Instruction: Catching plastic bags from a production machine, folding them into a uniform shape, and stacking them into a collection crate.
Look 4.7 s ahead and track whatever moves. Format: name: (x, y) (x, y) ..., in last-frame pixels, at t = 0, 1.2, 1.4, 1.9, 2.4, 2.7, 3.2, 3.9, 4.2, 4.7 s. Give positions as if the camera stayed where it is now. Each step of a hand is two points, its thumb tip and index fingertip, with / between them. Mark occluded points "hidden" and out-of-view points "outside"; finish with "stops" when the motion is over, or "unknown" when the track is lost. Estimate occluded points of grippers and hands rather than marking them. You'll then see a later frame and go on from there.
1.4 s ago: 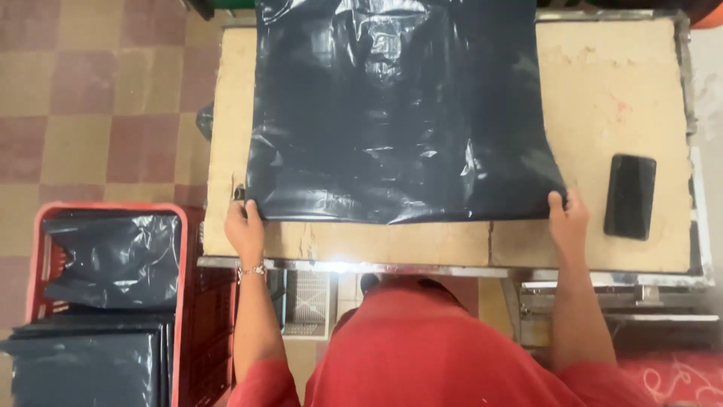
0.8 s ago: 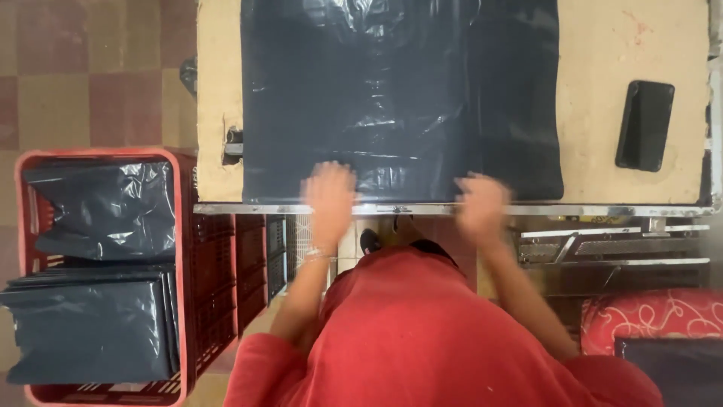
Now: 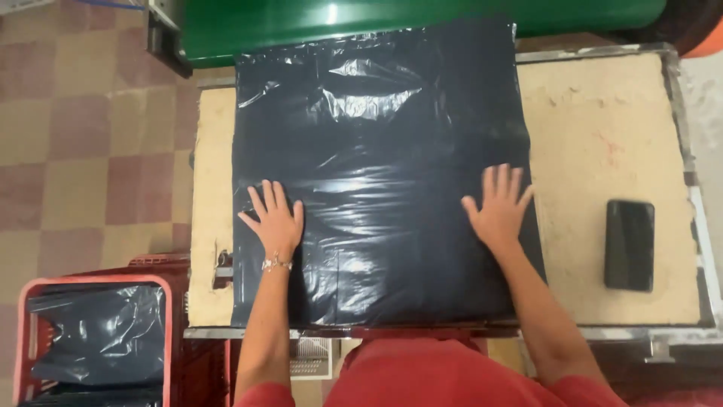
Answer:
black plastic bag bundle: (384, 175) (395, 206) (387, 209) (388, 209) (400, 214) (403, 184) (401, 222) stops
left hand: (300, 207)/(278, 184) (261, 150)/(259, 150) (218, 135)/(240, 138) (288, 132)/(277, 108) (264, 142)/(262, 128) (221, 128)/(227, 127) (243, 268)/(249, 266) (355, 262)/(347, 224) (351, 224)/(337, 191) (291, 222)/(264, 192)
right hand: (466, 200)/(489, 168) (525, 143)/(517, 149) (520, 155)/(512, 158) (468, 151)/(452, 131) (499, 125)/(500, 111) (552, 103)/(553, 100) (531, 277)/(529, 269) (396, 254)/(408, 219) (448, 217)/(474, 190) (510, 209)/(550, 189)

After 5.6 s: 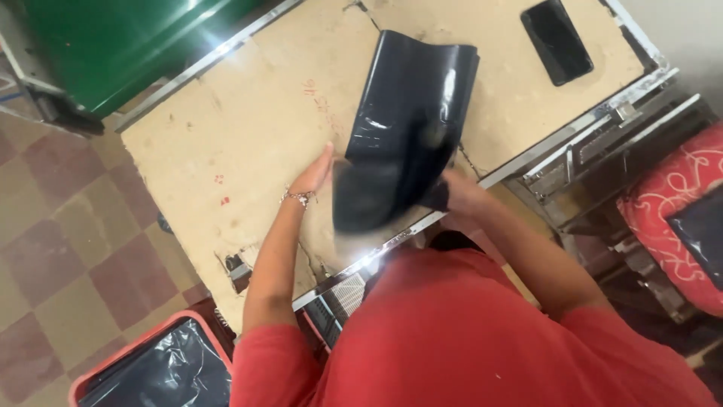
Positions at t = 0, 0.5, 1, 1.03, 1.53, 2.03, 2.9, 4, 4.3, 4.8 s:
black plastic bag bundle: (404, 130) (423, 120) (438, 113) (438, 115) (439, 112) (401, 182) outside outside stops
left hand: (334, 146)/(356, 168) (371, 181)/(373, 189) (446, 179)/(430, 153) (446, 180)/(429, 152) (393, 105)/(358, 98) (378, 221)/(346, 209) unknown
right hand: (436, 200)/(427, 181) (476, 168)/(476, 163) (449, 206)/(443, 163) (451, 206)/(445, 161) (481, 145)/(481, 112) (402, 125)/(398, 102) (158, 363)/(137, 355) (216, 370)/(186, 366) (220, 364)/(189, 363) (219, 367)/(190, 361)

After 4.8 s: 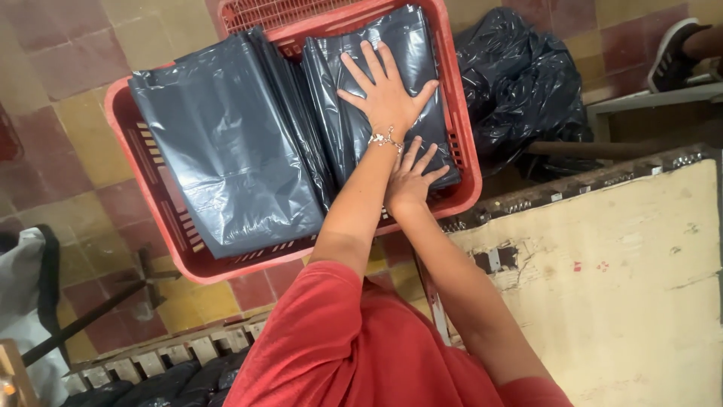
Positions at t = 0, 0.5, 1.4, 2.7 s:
black plastic bag bundle: (382, 102) (382, 105) (403, 122) (471, 254)
left hand: (437, 81)/(379, 43) (437, 81)/(379, 44) (408, 109)/(369, 69) (588, 365)/(597, 336)
right hand: (386, 187)/(401, 148) (388, 184)/(401, 145) (393, 239)/(406, 207) outside

